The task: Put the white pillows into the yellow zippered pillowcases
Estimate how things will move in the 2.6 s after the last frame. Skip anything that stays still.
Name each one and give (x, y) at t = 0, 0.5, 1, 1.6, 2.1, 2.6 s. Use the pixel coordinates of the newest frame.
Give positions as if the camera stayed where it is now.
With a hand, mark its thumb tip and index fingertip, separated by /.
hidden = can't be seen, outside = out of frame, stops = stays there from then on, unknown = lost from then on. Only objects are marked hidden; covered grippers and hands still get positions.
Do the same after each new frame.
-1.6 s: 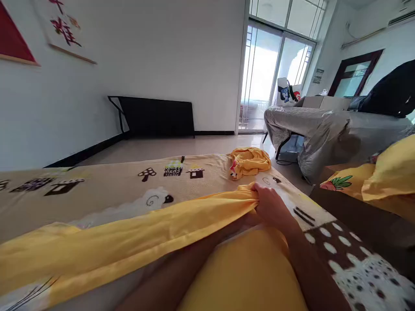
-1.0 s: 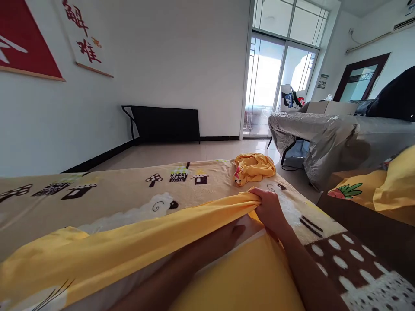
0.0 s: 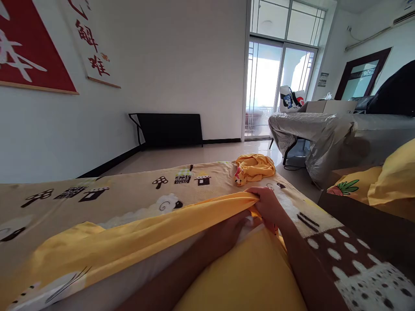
left hand: (247, 220)/(255, 216) (247, 217)/(249, 208) (245, 215)/(248, 204) (246, 216)/(250, 203) (245, 218)/(247, 203) (243, 218)/(247, 206)
right hand: (256, 205)/(243, 201) (254, 205)/(246, 205) (252, 206)/(240, 204) (253, 206)/(240, 200) (254, 207)/(248, 207) (252, 208)/(247, 209)

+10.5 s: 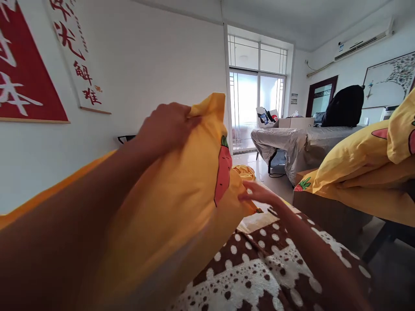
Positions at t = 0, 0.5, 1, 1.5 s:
yellow carrot-print pillowcase: (159, 207) (169, 202) (174, 213) (168, 209)
left hand: (204, 120)/(190, 130) (199, 108)/(185, 120) (228, 131)/(215, 141) (250, 149)/(242, 150)
right hand: (237, 196)/(233, 192) (245, 203)/(247, 208) (246, 213)/(244, 215) (246, 183)/(245, 188)

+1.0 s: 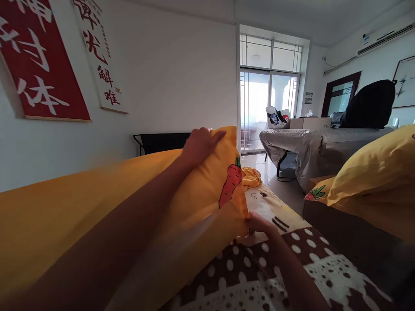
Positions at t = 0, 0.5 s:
yellow carrot-print pillowcase: (162, 220) (150, 219)
left hand: (226, 130)/(212, 142) (250, 152)/(242, 153)
right hand: (247, 223)/(244, 225) (246, 191)/(245, 196)

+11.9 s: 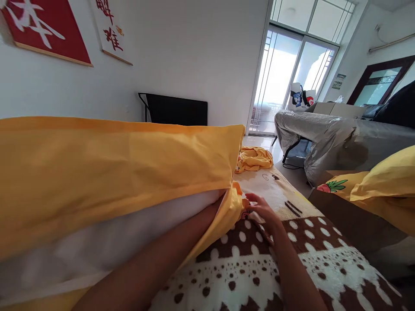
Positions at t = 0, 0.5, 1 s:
yellow carrot-print pillowcase: (123, 181) (119, 210) (141, 198)
right hand: (243, 207)/(241, 200) (234, 212)/(231, 211) (167, 310)/(147, 280)

